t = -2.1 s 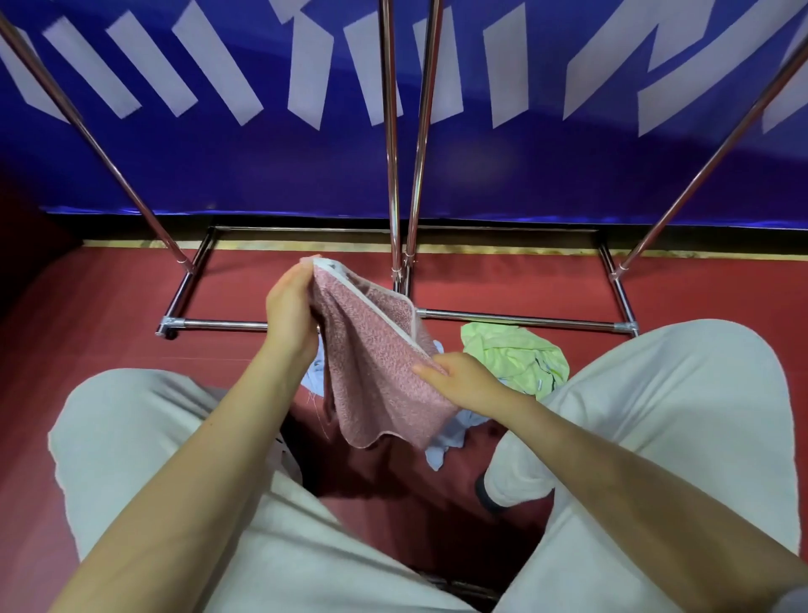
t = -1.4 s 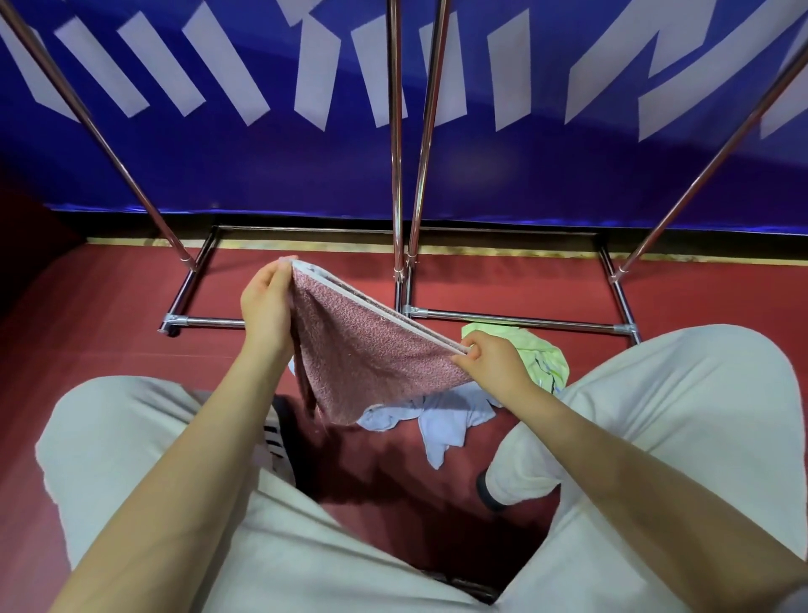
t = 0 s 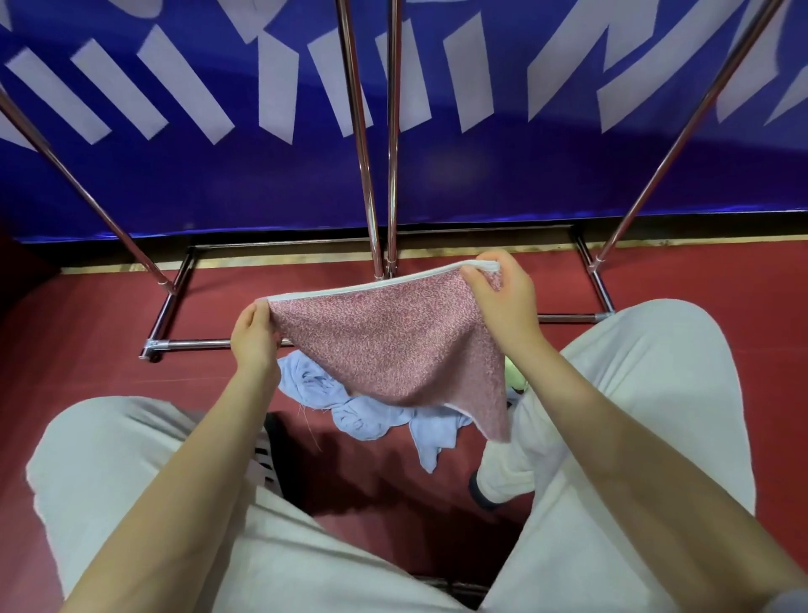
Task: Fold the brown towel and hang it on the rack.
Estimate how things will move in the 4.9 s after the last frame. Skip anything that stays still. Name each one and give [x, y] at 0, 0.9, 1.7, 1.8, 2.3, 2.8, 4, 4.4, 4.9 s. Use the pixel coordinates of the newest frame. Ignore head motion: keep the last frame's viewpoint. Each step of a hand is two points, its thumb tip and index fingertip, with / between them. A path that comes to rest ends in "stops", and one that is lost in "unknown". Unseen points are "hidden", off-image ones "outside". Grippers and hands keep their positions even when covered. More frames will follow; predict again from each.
pinkish-brown towel with white trim: [398, 339] [394, 355] [379, 338] [379, 350] [385, 355] [404, 355] [369, 351] [401, 354] [382, 356]
left hand: [267, 305]/[274, 311] [295, 290]/[301, 288] [259, 285]/[271, 285] [271, 291]/[287, 297] [355, 289]/[370, 290] [369, 275]/[385, 273] [338, 284]/[352, 299] [351, 291]/[369, 299] [347, 286]/[368, 287]
right hand: [466, 268]/[472, 272] [488, 272]/[492, 278] [482, 274]/[483, 281] [480, 283]/[481, 288] [409, 301]/[405, 291] [403, 287]/[390, 276] [396, 322]/[408, 324] [417, 312]/[433, 291] [427, 318]/[444, 310]

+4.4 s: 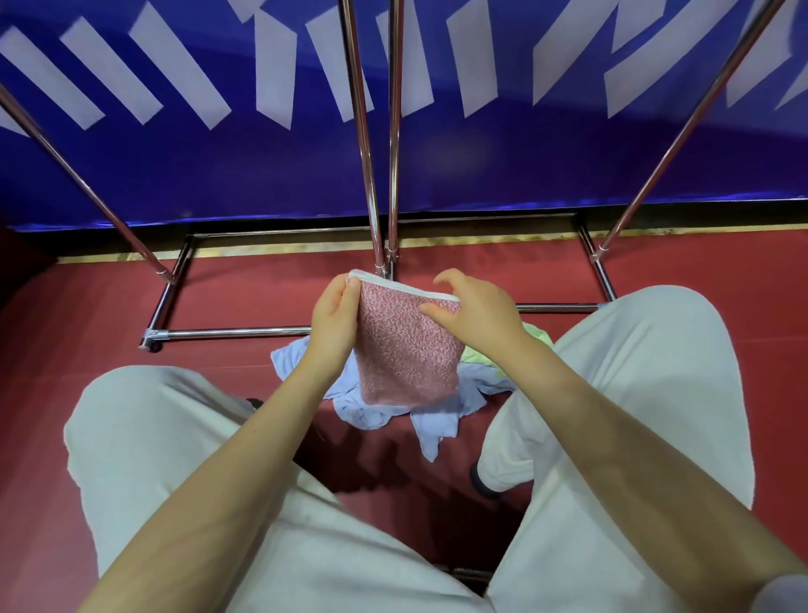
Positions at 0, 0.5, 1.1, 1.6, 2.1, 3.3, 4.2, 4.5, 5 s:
pinkish-brown towel with white trim: [404, 344] [385, 345] [386, 324] [396, 329] [412, 348] [383, 338] [344, 319] [354, 317] [445, 76]
left hand: [353, 280]/[372, 288] [349, 275]/[371, 276] [314, 260]/[328, 277] [334, 261]/[355, 257] [378, 272]/[392, 263] [348, 270]/[358, 254] [261, 241]/[270, 229] [251, 262]/[256, 253] [324, 26]/[289, 3]
right hand: [420, 302]/[436, 280] [430, 307]/[448, 300] [427, 271]/[433, 263] [430, 259]/[443, 262] [397, 266]/[410, 277] [387, 278]/[389, 254] [356, 336]/[367, 320] [382, 310]/[382, 308] outside/[481, 17]

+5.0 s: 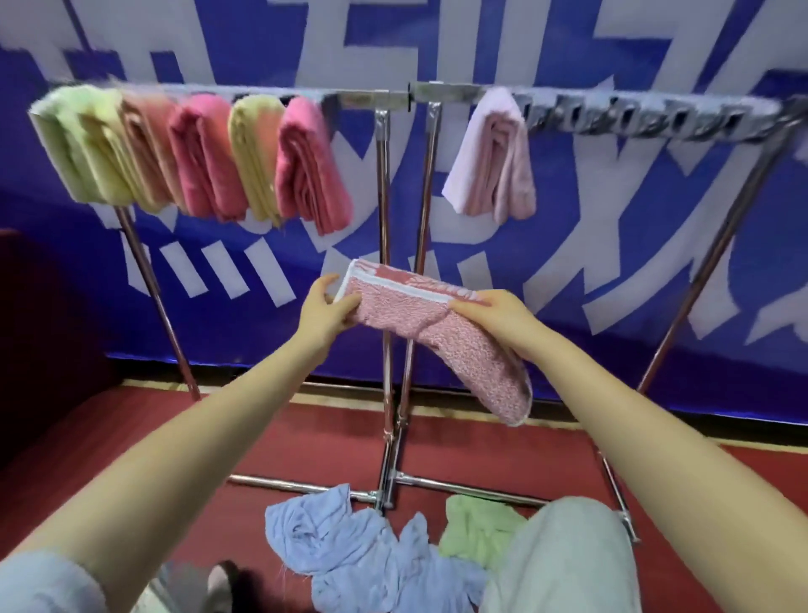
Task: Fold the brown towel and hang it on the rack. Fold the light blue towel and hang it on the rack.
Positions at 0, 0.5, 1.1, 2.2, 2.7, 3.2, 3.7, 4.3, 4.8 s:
pinkish-brown towel with white trim: [436, 322] [585, 232] [579, 189] [542, 185] [556, 187] stops
light blue towel: [429, 575] [429, 575] [429, 575] [429, 575] [429, 575] [429, 575] [429, 575] [421, 590] [419, 567]
left hand: [356, 299]/[339, 281] [503, 226]/[489, 218] [536, 120]/[550, 135] [536, 109]/[554, 121] [454, 177]/[465, 161] [360, 365]/[377, 354] [354, 493]/[366, 500] [336, 539]/[335, 540] [360, 514]/[365, 516]
right hand: [448, 300]/[449, 310] [593, 163]/[591, 175] [554, 121]/[563, 134] [563, 95]/[545, 112] [513, 183]/[506, 168] [422, 406]/[412, 401] [417, 539]/[410, 548] [411, 551]/[413, 568] [424, 525]/[422, 530]

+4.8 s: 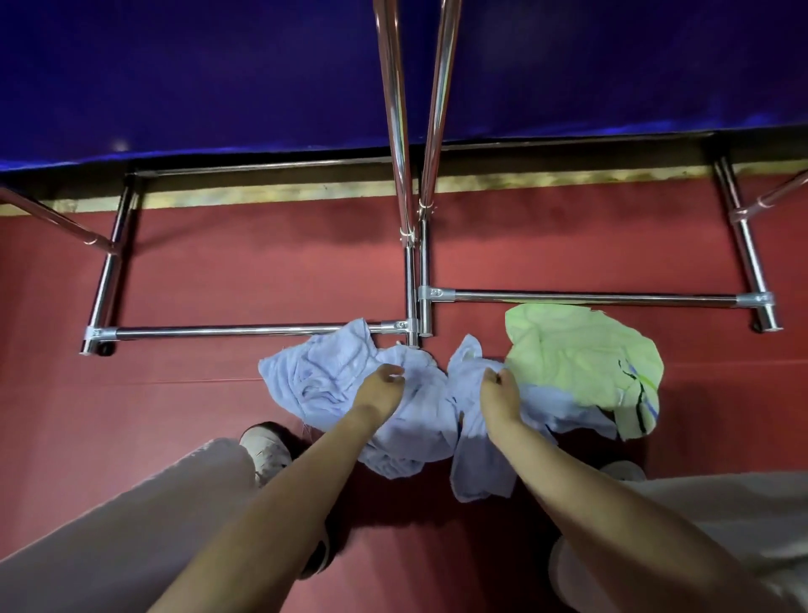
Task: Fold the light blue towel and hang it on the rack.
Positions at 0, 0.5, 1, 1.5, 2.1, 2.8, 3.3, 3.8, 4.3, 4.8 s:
light blue towel: [486, 417] [571, 477] outside outside outside outside outside outside outside outside
left hand: [395, 377]/[402, 373] [424, 306]/[450, 289] [470, 509]/[512, 511] [391, 488]/[417, 481] [507, 563]/[516, 571] [398, 491]/[444, 499] [253, 459]/[274, 437] [265, 473]/[314, 493] [438, 512]/[474, 502] [546, 555]/[567, 587]
right hand: [492, 373]/[487, 374] [497, 315]/[489, 322] outside [528, 545]/[522, 527] [590, 521]/[588, 523] [542, 566]/[565, 567] [552, 526]/[565, 563] outside [610, 585]/[602, 598] [603, 544]/[609, 561]

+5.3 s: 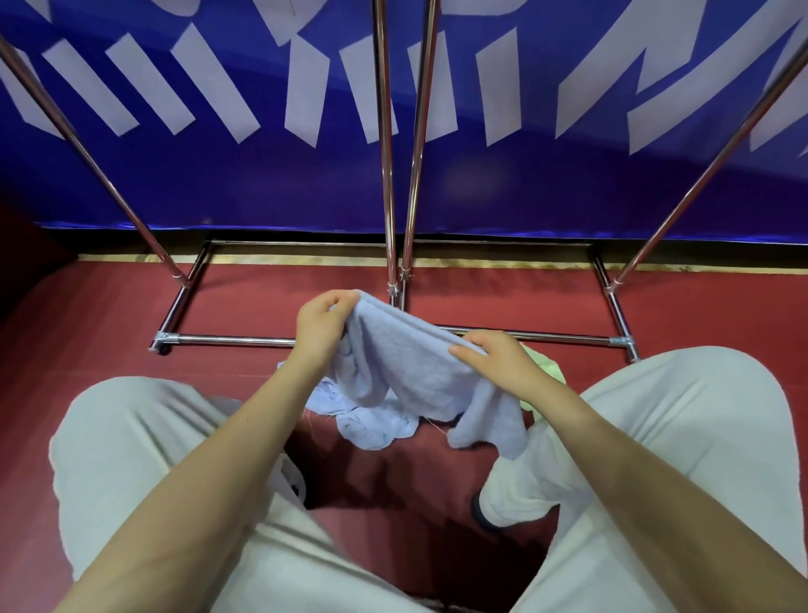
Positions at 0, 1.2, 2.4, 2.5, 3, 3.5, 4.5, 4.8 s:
light blue towel: [423, 373] [398, 398] [407, 368] [414, 369] [426, 368] [440, 370] [416, 363] [426, 372]
left hand: [353, 295]/[359, 307] [302, 321]/[319, 313] [382, 289]/[388, 279] [389, 302]/[398, 287] [399, 325]/[390, 342] [377, 308]/[382, 326] [406, 289]/[425, 294] [406, 296]/[422, 307]
right hand: [451, 347]/[469, 363] [463, 341]/[451, 334] [399, 313]/[416, 319] [409, 311]/[422, 314] [460, 304]/[456, 306] [474, 310]/[471, 313] [417, 292]/[416, 291] [419, 288]/[422, 292]

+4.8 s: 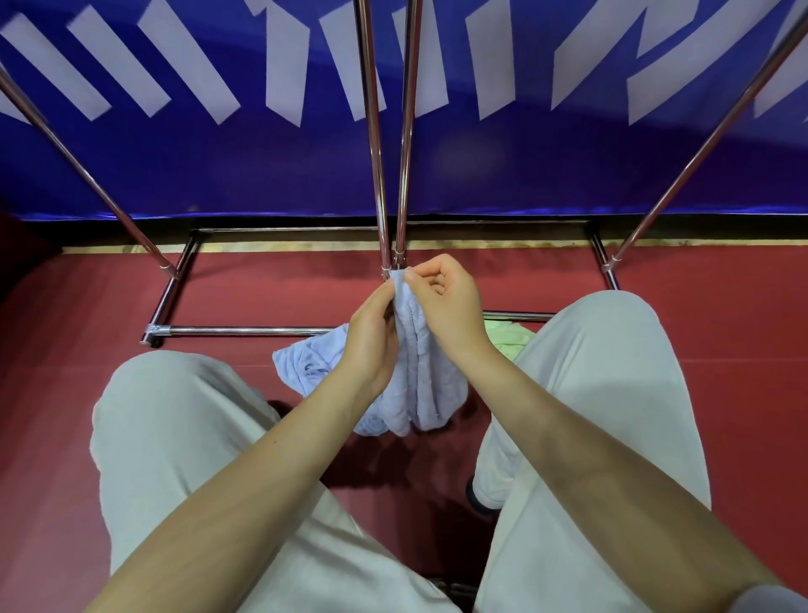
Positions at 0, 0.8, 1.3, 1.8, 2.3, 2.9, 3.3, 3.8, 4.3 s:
light blue towel: [419, 360] [365, 367] [349, 374] [345, 359] [352, 356] [342, 356] [344, 353] [356, 349] [395, 335]
left hand: [397, 281]/[414, 293] [309, 267]/[322, 271] [269, 282]/[279, 273] [240, 281]/[249, 287] [248, 273]/[258, 293] [231, 277]/[220, 308] [238, 274]/[242, 303] [220, 288]/[221, 312] [256, 294]/[251, 314]
right hand: [410, 273]/[412, 278] [399, 356]/[418, 373] [432, 397]/[460, 403] [455, 345]/[462, 337] [466, 345]/[477, 357] [468, 344]/[466, 338] [476, 338]/[476, 341] [472, 299]/[486, 307] [499, 262]/[502, 268]

